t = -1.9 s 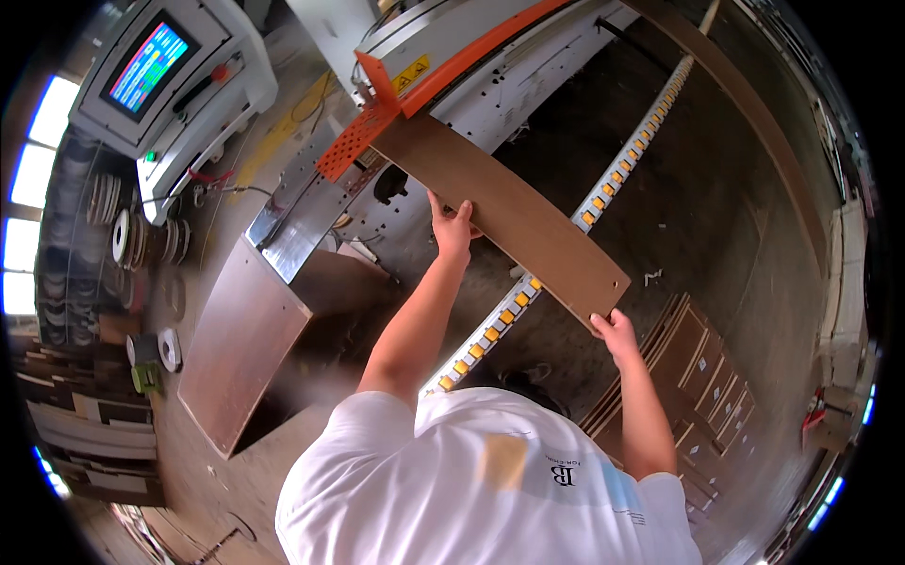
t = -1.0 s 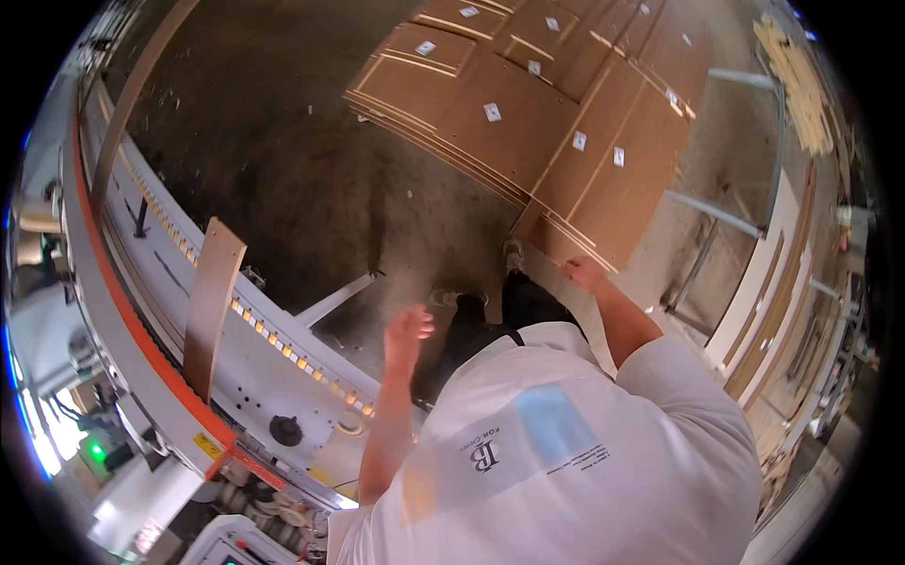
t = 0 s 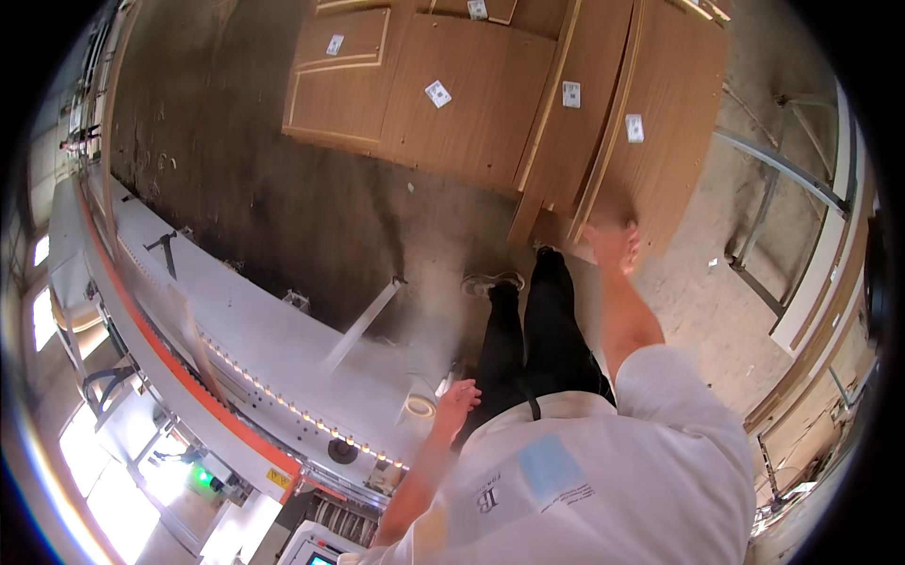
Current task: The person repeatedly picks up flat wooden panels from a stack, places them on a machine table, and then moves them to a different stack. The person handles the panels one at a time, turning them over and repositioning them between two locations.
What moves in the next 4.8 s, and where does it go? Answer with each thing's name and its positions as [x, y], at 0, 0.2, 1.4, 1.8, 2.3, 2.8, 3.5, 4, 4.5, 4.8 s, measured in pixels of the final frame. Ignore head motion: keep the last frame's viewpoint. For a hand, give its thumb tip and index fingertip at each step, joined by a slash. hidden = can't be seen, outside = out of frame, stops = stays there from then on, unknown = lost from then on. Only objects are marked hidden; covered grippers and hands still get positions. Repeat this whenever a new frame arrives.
long narrow wooden panel: [651, 130] [639, 158] [312, 349] [337, 413] [355, 436] [343, 425] [178, 336] stops
long narrow wooden panel: [584, 96] [584, 96] [584, 96] [584, 96] [584, 96] [584, 96] [584, 96] [584, 96] [578, 95] [588, 114]
left hand: [471, 390]/[475, 383] [469, 387]/[472, 384] [303, 377]/[309, 359] [341, 452]/[335, 437] [366, 453]/[373, 450] [352, 451]/[360, 456] [314, 435]/[314, 429] [422, 382]/[421, 367] [458, 396]/[460, 387] [460, 390]/[459, 380]
right hand: [589, 231]/[635, 226] [597, 252]/[631, 262] [509, 320]/[482, 310] [383, 332]/[377, 302] [385, 384]/[390, 370] [367, 375]/[369, 367] [372, 342]/[377, 322] [582, 238]/[599, 224] [538, 173]/[593, 169] [557, 207]/[603, 192]

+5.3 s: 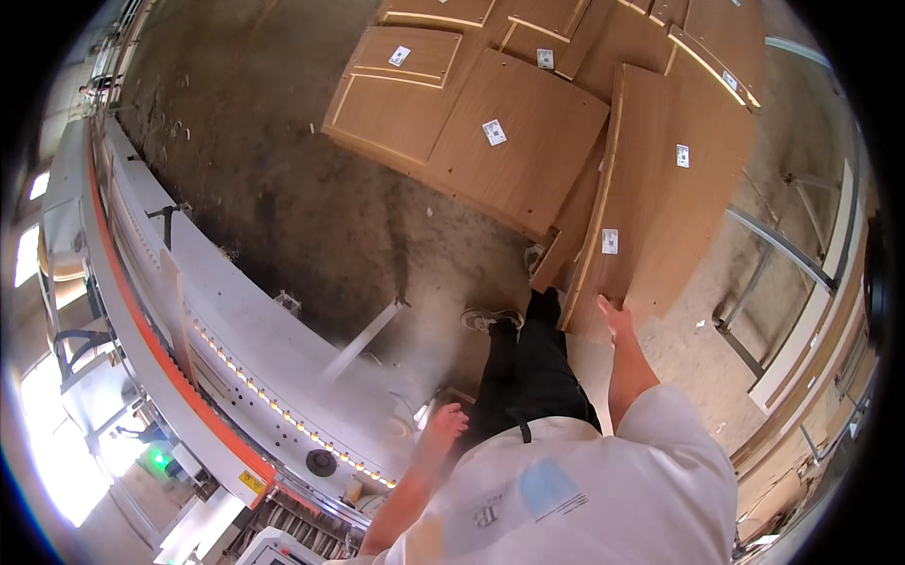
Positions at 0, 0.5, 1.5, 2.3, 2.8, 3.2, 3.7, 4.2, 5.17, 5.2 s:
long narrow wooden panel: [628, 205] [628, 213] [318, 499] [305, 496] [254, 451] [129, 227] stops
square wooden panel: [513, 141] [513, 141] [513, 141] [513, 141] [513, 141] [513, 141] [524, 141] [497, 127] [283, 421] [285, 426]
left hand: [460, 415]/[459, 406] [470, 360]/[472, 342] [341, 467]/[338, 452] [335, 463]/[339, 469] [304, 444]/[309, 440] [319, 407]/[311, 414] [315, 415]/[306, 428] [320, 413]/[312, 425] [335, 463]/[337, 442] [337, 469]/[337, 448]
right hand: [601, 298]/[609, 298] [687, 332]/[695, 331] [415, 366]/[425, 343] [367, 390]/[369, 379] [319, 363]/[321, 346] [467, 280]/[473, 276] [555, 212]/[567, 222] [546, 202]/[555, 201] [351, 379]/[350, 358] [346, 378]/[346, 359]

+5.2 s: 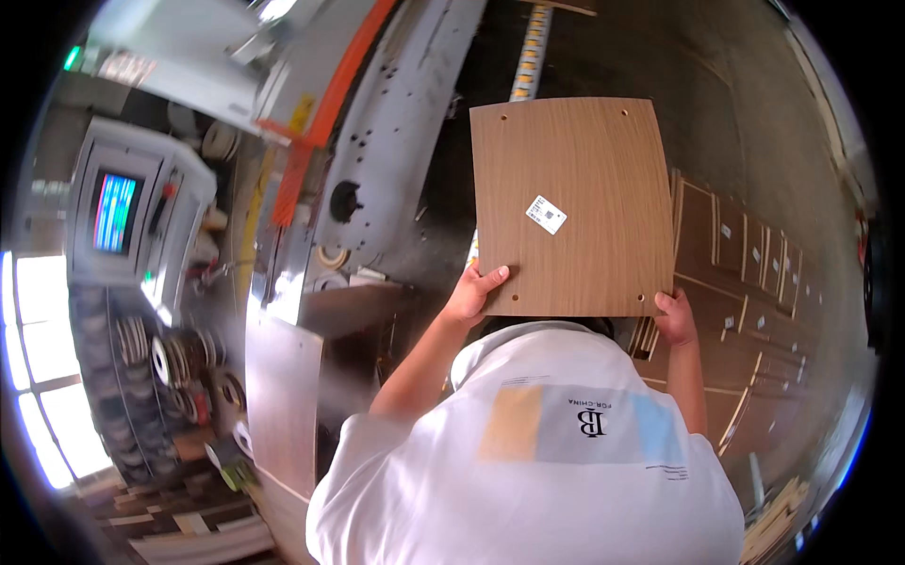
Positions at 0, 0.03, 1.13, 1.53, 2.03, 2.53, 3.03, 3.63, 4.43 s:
square wooden panel: [571, 209] [561, 209] [329, 245] [347, 196] [401, 137] [466, 99] hidden hidden hidden
left hand: [506, 267]/[511, 256] [498, 271]/[503, 257] [353, 293]/[359, 287] [356, 245]/[366, 238] [373, 191]/[361, 196] [604, 211]/[602, 204] [649, 276]/[645, 273] [717, 296]/[724, 283] [712, 298]/[720, 283]
right hand: [659, 296]/[648, 281] [654, 290]/[643, 276] [608, 300]/[607, 299] [604, 321]/[604, 319] [610, 352]/[609, 351] [639, 354]/[633, 353] [631, 372]/[623, 371] [679, 360]/[673, 367] [756, 361]/[754, 390]

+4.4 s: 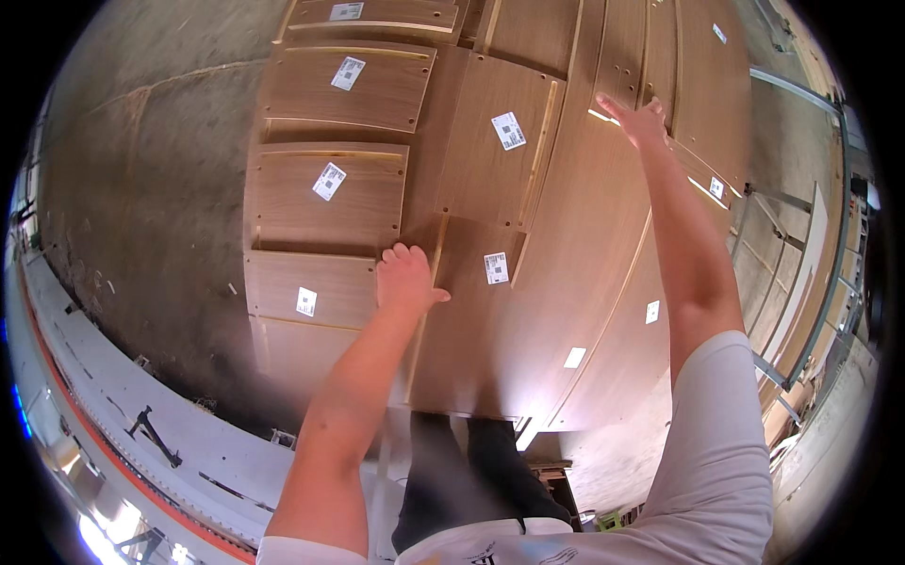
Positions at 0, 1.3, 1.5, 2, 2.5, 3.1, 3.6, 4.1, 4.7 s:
bunch of short wooden strips: [633, 49] [624, 253] [602, 295] [557, 364] [555, 379] [548, 398] [577, 429] [576, 458] [577, 524]
long thin wooden strip: [568, 113] [568, 113] [567, 200] [541, 255] [503, 305] [503, 305] [503, 305] [503, 305] [531, 198]
left hand: [442, 297]/[412, 266] [475, 288]/[451, 261] [529, 274]/[506, 239] [486, 362]/[466, 334] [476, 432]/[463, 415] [490, 456]/[491, 431] [513, 385]/[518, 386] [546, 404]/[517, 390] [476, 372]/[453, 346]
right hand: [600, 101]/[659, 103] [530, 352]/[574, 331] [510, 388]/[550, 371] [482, 437]/[517, 429] [497, 427]/[517, 423] [495, 424]/[491, 415] [477, 464]/[500, 451] [481, 490]/[508, 483] [492, 539]/[512, 531]

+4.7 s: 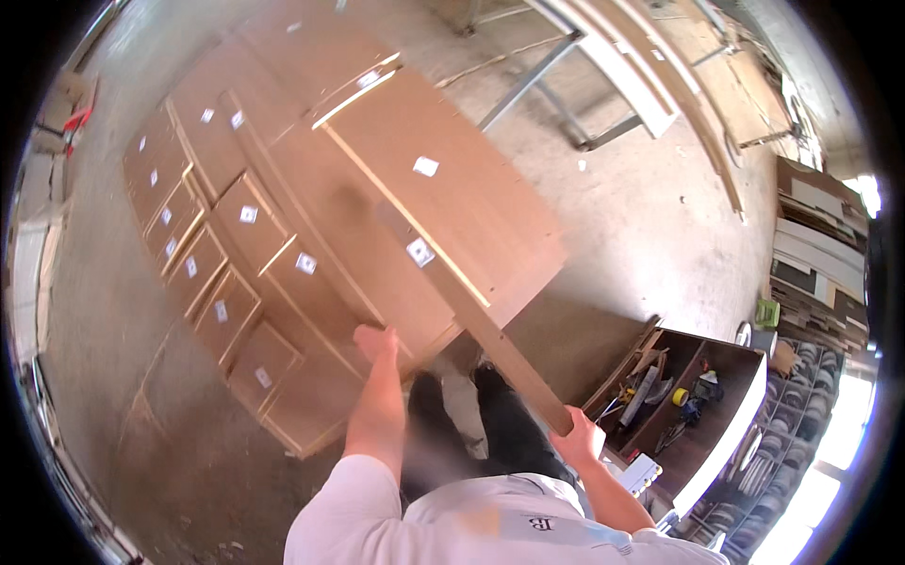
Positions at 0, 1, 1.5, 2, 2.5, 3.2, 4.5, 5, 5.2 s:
bunch of short wooden strips: [474, 318] [712, 196] [707, 112] [643, 45] [613, 37] [620, 50] stops
long thin wooden strip: [294, 219] [389, 133] [493, 8] [575, 28] [606, 48] [638, 31] hidden hidden hidden
left hand: [394, 327]/[366, 328] [509, 298]/[490, 294] [590, 157]/[570, 158] [664, 161]/[656, 164] [699, 171]/[688, 172] [689, 91]/[674, 89] [648, 277]/[644, 278] [654, 348]/[651, 345] [663, 352]/[662, 349]
right hand: [554, 432]/[569, 408] [702, 316]/[707, 304] [716, 213]/[719, 206] [682, 123]/[680, 115] [651, 103]/[650, 95] [654, 106]/[652, 100] [649, 173]/[648, 178] [593, 214]/[594, 215] [556, 226]/[555, 226]

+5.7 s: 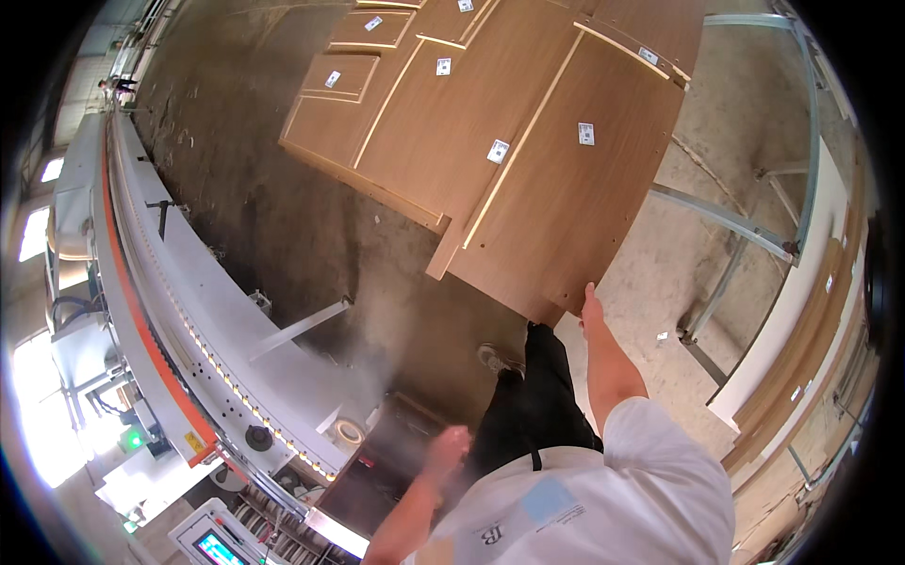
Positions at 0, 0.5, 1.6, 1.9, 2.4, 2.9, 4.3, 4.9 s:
large notched wooden panel: [566, 169] [545, 192] [448, 337] [399, 380] [315, 412] [282, 442] [199, 342] [199, 342]
left hand: [466, 435]/[468, 429] [483, 310]/[492, 313] [342, 440]/[358, 439] [322, 468]/[341, 470] [300, 481]/[308, 484] [301, 467]/[292, 470] [310, 394]/[308, 385] [453, 388]/[453, 383]
right hand: [589, 282]/[581, 296] [546, 327]/[531, 342] [607, 205]/[621, 213] [587, 224]/[597, 226] [406, 269]/[437, 253] [317, 377]/[331, 359] [489, 362]/[501, 357] [595, 221]/[606, 220]

